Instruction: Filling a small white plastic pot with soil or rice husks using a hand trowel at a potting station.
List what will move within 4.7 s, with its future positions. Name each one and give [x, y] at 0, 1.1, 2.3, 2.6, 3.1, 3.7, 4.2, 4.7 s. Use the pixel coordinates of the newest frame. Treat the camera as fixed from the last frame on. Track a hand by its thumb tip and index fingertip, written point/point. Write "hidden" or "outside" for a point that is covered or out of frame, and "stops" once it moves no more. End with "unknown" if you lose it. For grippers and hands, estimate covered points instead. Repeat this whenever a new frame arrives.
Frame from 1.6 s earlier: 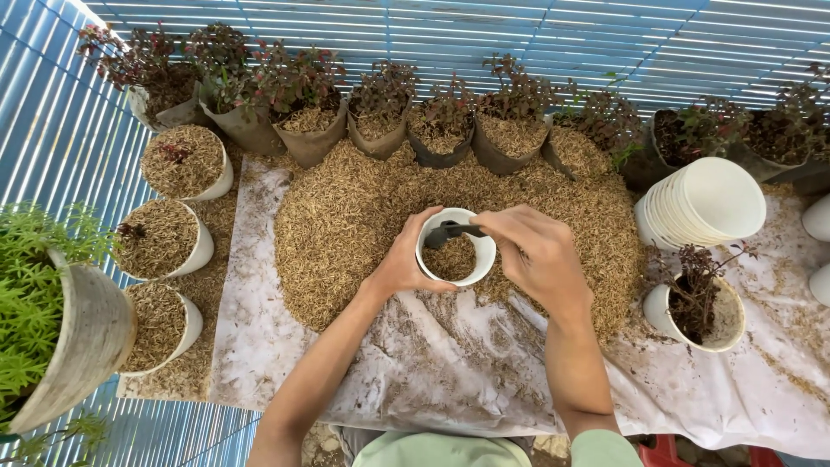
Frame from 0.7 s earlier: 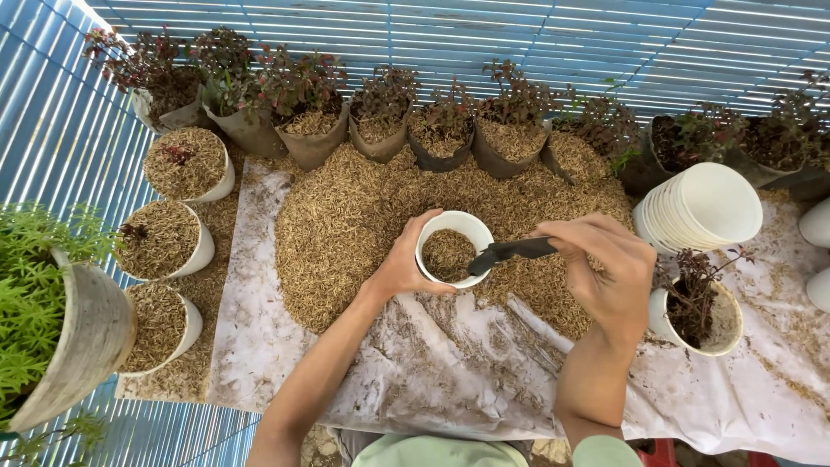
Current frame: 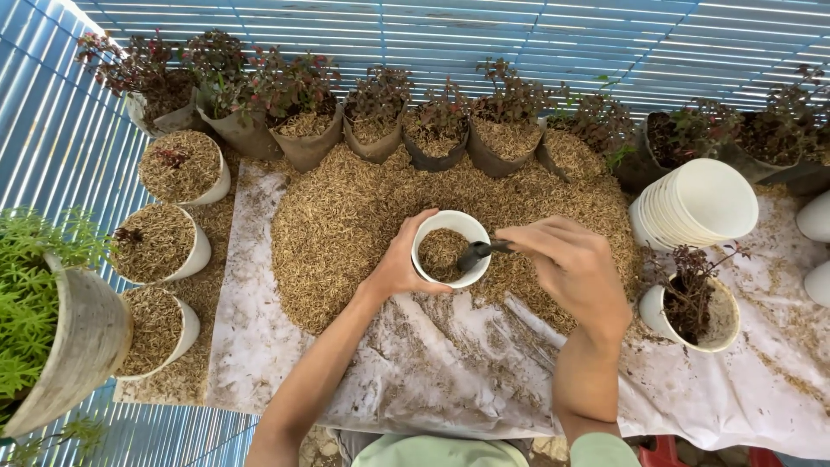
black hand trowel: [482, 250] [472, 245] [472, 230] [477, 240] [454, 235] [444, 233] [470, 220] [493, 230]
right hand: [527, 243]/[500, 235] [506, 240]/[485, 235] [506, 231]/[485, 220] [502, 229]/[488, 226] [488, 237]/[469, 234] [486, 239]/[459, 233] [502, 212]/[483, 203] [516, 218]/[501, 210]

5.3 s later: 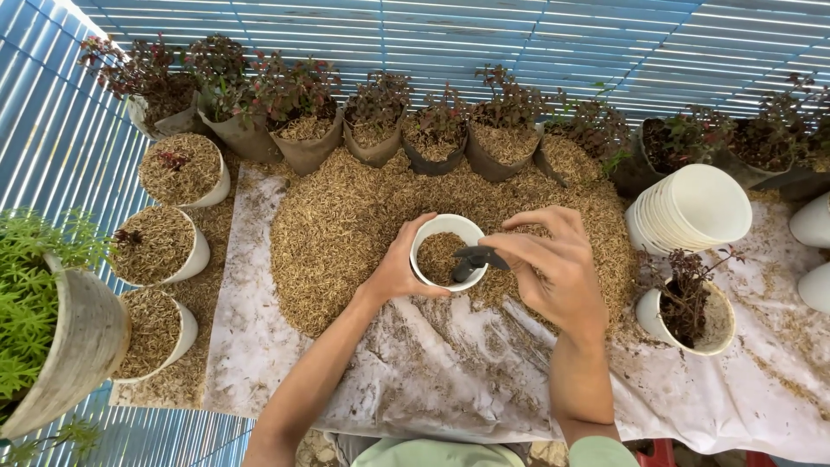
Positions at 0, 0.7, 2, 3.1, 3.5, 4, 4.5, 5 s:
black hand trowel: [479, 258] [449, 253] [473, 232] [461, 250] [489, 237] [478, 236] [474, 248] [465, 250]
right hand: [506, 246]/[486, 241] [485, 247]/[457, 244] [503, 229]/[483, 217] [489, 243]/[465, 236] [525, 227]/[509, 215] [507, 229]/[490, 217] [501, 239]/[480, 232] [496, 244]/[473, 234]

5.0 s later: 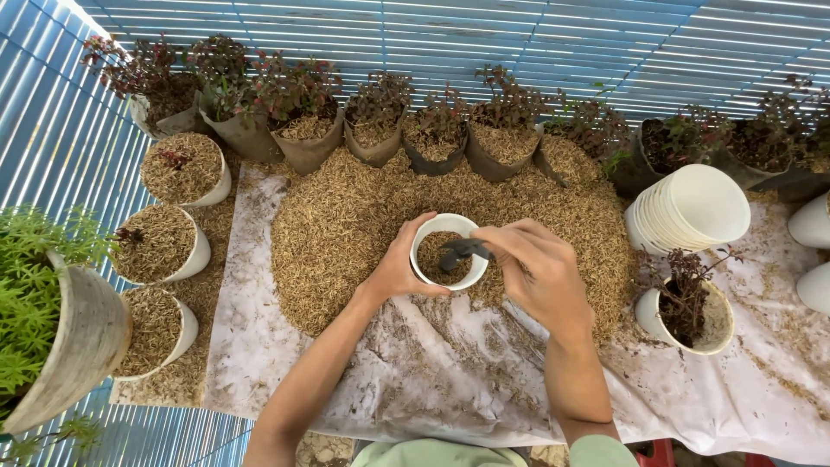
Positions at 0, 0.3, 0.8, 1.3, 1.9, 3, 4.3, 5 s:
black hand trowel: [466, 248] [469, 236] [453, 231] [449, 251] [486, 254] [482, 220] [452, 224] [470, 243]
right hand: [496, 242]/[474, 232] [499, 230]/[481, 218] [487, 227]/[467, 219] [485, 247]/[459, 238] [520, 250]/[501, 236] [511, 215]/[500, 206] [491, 219]/[476, 215] [500, 235]/[484, 224]

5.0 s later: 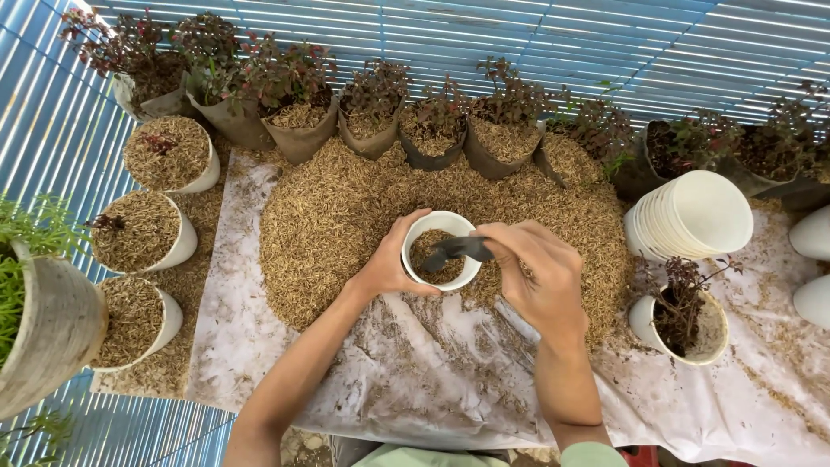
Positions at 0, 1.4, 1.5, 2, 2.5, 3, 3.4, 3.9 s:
black hand trowel: [460, 248] [448, 243] [446, 247] [457, 239] [453, 237] [459, 240] [466, 225] [487, 179]
right hand: [491, 240]/[476, 229] [485, 246]/[461, 232] [485, 249]/[458, 233] [482, 239]/[465, 224] [485, 233]/[464, 218] [492, 235]/[479, 217] [463, 226]/[452, 215] [504, 208]/[499, 201]

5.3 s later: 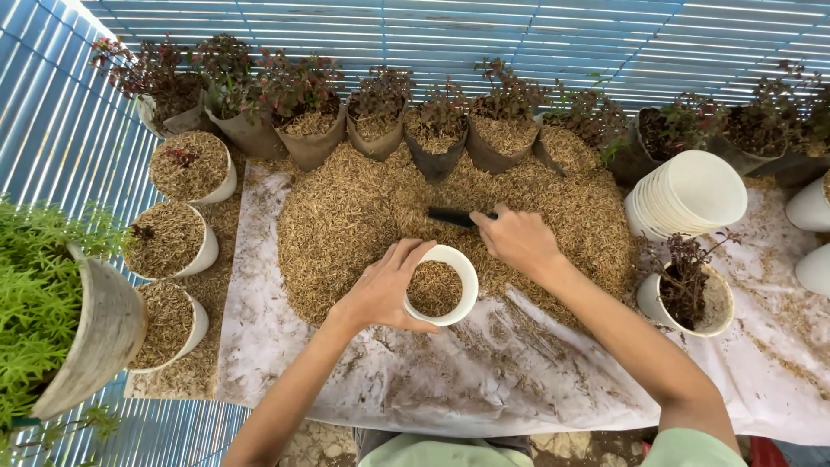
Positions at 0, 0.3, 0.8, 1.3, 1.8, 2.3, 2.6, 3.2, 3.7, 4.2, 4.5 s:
small white plastic pot: [438, 284] [438, 285] [419, 264] [388, 234] [399, 259] [384, 251] [389, 254] [408, 261] [424, 277] [429, 280] [432, 280]
black hand trowel: [456, 217] [441, 211] [512, 234] [442, 285] [480, 243] [445, 255] [492, 222] [470, 256] [481, 242] [467, 245] [476, 230]
left hand: [441, 337]/[437, 241] [441, 336]/[433, 246] [425, 315]/[406, 229] [402, 286]/[370, 194] [404, 315]/[386, 223] [394, 302]/[375, 211] [394, 303]/[379, 216] [412, 310]/[401, 225] [425, 327]/[417, 238] [431, 327]/[416, 241] [436, 329]/[421, 242]
right hand: [485, 228]/[478, 223] [465, 221]/[451, 213] [521, 256]/[538, 240] [459, 312]/[467, 302] [490, 275]/[503, 273] [450, 277]/[461, 274] [503, 256]/[512, 254] [480, 281]/[496, 267] [477, 253]/[493, 243] [458, 260]/[469, 247] [473, 247]/[482, 235]

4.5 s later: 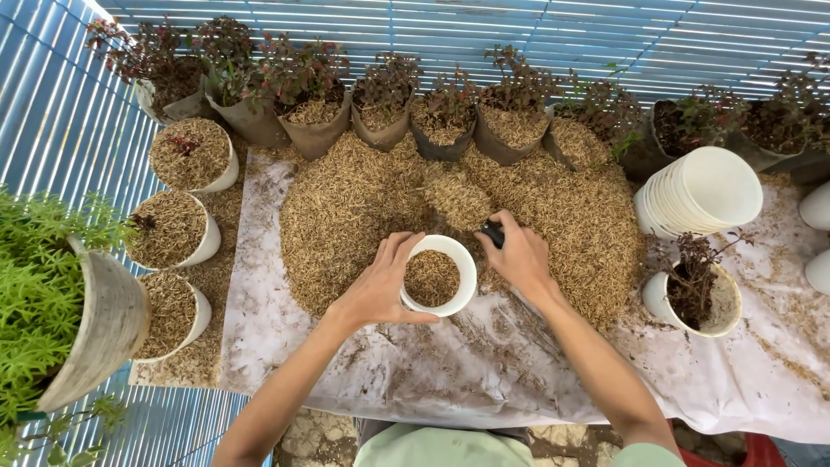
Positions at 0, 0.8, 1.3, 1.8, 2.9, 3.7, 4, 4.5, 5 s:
small white plastic pot: [436, 275] [447, 246] [455, 237] stops
black hand trowel: [481, 223] [519, 238] [495, 238] [472, 243] [468, 217] [510, 207] [524, 203] [500, 201] [507, 197]
left hand: [439, 324]/[425, 236] [456, 291]/[432, 208] [465, 283]/[445, 195] stops
right hand: [477, 241]/[487, 228] [538, 253]/[538, 240] [519, 247]/[520, 241] [511, 248]/[515, 252] [500, 210]/[504, 221] [500, 227]/[494, 227] [517, 213]/[506, 212] [491, 198]/[491, 190] [506, 192]/[541, 148]

